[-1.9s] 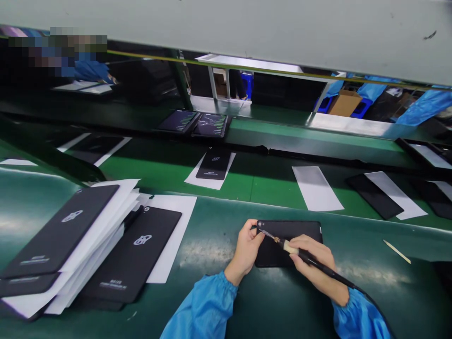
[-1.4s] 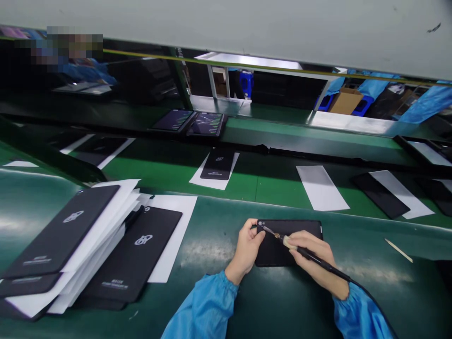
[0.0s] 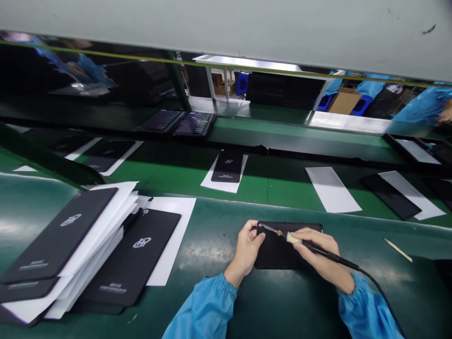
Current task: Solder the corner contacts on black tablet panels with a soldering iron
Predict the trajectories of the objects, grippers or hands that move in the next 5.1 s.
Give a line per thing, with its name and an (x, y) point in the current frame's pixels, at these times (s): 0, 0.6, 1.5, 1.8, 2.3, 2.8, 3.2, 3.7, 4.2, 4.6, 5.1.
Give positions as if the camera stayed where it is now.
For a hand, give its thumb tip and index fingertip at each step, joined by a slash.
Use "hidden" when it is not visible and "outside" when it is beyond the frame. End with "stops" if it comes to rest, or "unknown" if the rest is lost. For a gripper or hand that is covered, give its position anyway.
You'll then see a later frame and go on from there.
soldering iron: (297, 241) (292, 240) (292, 247) (286, 253) (302, 254) (325, 217) (304, 218) (309, 219) (307, 231) (305, 230) (398, 200)
black tablet panel: (288, 246) (289, 246) (290, 245) (290, 245) (290, 245) (294, 249) (289, 251) (289, 248) (284, 257) (287, 259) (369, 195)
left hand: (270, 234)/(262, 229) (270, 234)/(262, 229) (270, 233)/(262, 228) (269, 233)/(261, 228) (269, 233)/(260, 228) (269, 233)/(263, 231) (270, 234)/(265, 232) (269, 234)/(265, 232) (265, 233)/(263, 240) (264, 231)/(260, 240) (266, 228)/(263, 223)
right hand: (296, 245)/(291, 239) (291, 244)/(286, 240) (292, 250)/(288, 246) (287, 258)/(282, 253) (303, 257)/(302, 251) (313, 231)/(307, 224) (298, 228)/(294, 229) (302, 233)/(298, 234) (302, 245)/(294, 246) (299, 243)/(291, 243) (382, 191)/(384, 194)

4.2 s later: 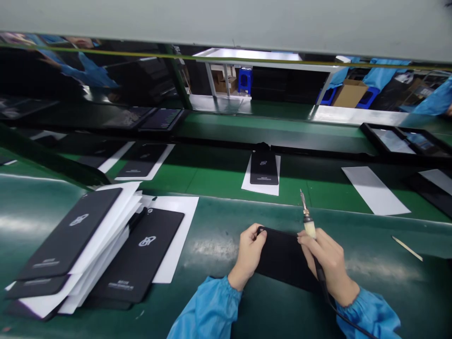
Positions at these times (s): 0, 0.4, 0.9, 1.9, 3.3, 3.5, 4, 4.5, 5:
soldering iron: (310, 229) (308, 229) (407, 196) (283, 179) (343, 209) (339, 217) (322, 228) (306, 240) (314, 234)
black tablet panel: (286, 258) (289, 259) (371, 192) (380, 187) stops
black tablet panel: (263, 167) (263, 167) (263, 167) (277, 170) (260, 286) (261, 287) (274, 256) (272, 254) (264, 231)
left hand: (267, 232)/(265, 239) (266, 229)/(263, 238) (269, 227)/(265, 221) (268, 234)/(267, 229) (268, 231)/(264, 228) (270, 233)/(267, 227) (270, 231)/(264, 226) stops
right hand: (305, 243)/(297, 244) (302, 241)/(294, 241) (389, 188)/(392, 190) (270, 187)/(276, 181) (334, 220)/(329, 208) (339, 223)/(337, 210) (329, 227)/(318, 223) (305, 243)/(303, 237) (319, 237)/(312, 231)

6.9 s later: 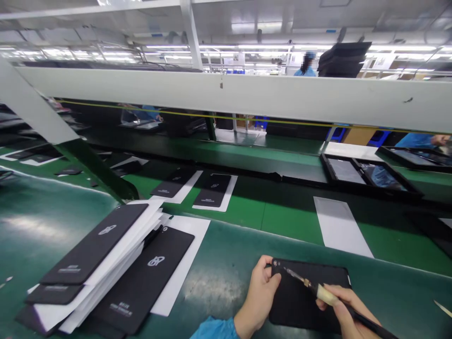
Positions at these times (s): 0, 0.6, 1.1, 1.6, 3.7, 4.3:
soldering iron: hidden hidden (326, 300) (325, 305) (382, 275) (376, 267)

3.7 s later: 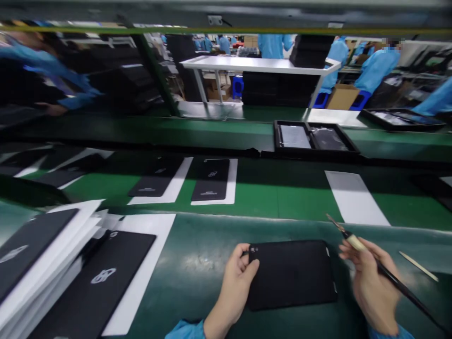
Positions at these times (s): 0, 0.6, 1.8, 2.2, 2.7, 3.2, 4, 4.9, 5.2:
soldering iron: (357, 245) (354, 243) (293, 289) (297, 290) (296, 279) (302, 276) (294, 274) (293, 278) (300, 281)
black tablet panel: (291, 274) (293, 280) (291, 282) stops
right hand: (362, 248)/(359, 241) (354, 248)/(348, 239) (295, 300)/(290, 292) (302, 297)/(295, 289) (300, 287)/(292, 279) (305, 283)/(299, 279) (295, 279)/(288, 276) (296, 281)/(288, 279) (303, 284)/(296, 279)

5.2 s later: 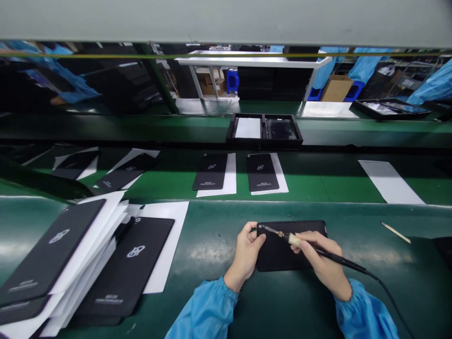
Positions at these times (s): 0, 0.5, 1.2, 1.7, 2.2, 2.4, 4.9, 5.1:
soldering iron: (297, 241) (295, 248) (291, 248) (297, 246) (289, 247) (288, 246) (373, 166) (368, 176)
black tablet panel: (291, 246) (291, 243) (291, 244) (292, 243) (292, 244) (291, 245) (420, 188) (420, 188)
black tablet panel: (262, 172) (262, 172) (262, 172) (262, 172) (262, 172) (262, 172) (339, 164) (324, 175)
right hand: (300, 243)/(294, 241) (296, 251)/(293, 245) (294, 250)/(290, 246) (298, 252)/(294, 248) (291, 254)/(286, 248) (291, 256)/(285, 249) (363, 168)/(357, 161) (369, 175)/(364, 168)

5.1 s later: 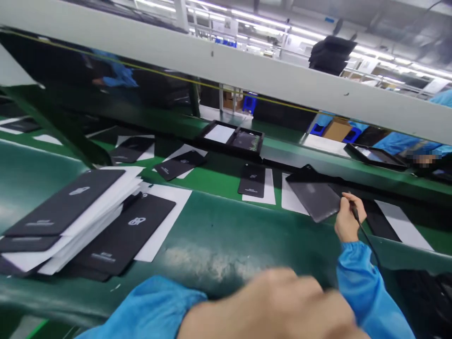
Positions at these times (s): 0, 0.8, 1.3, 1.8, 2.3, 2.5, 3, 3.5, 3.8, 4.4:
soldering iron: (351, 202) (327, 226) (317, 230) (285, 247) (280, 244) (281, 243) (284, 238) stops
black tablet panel: (315, 193) (279, 236) (278, 234) stops
left hand: outside (260, 227)/(255, 224) (260, 230)/(255, 227) stops
right hand: (351, 202)/(349, 196) (315, 232)/(310, 224) (321, 234)/(317, 226) (285, 251)/(281, 245) (280, 249)/(276, 243) (281, 248)/(275, 243) (285, 244)/(279, 239) (281, 241)/(276, 236) stops

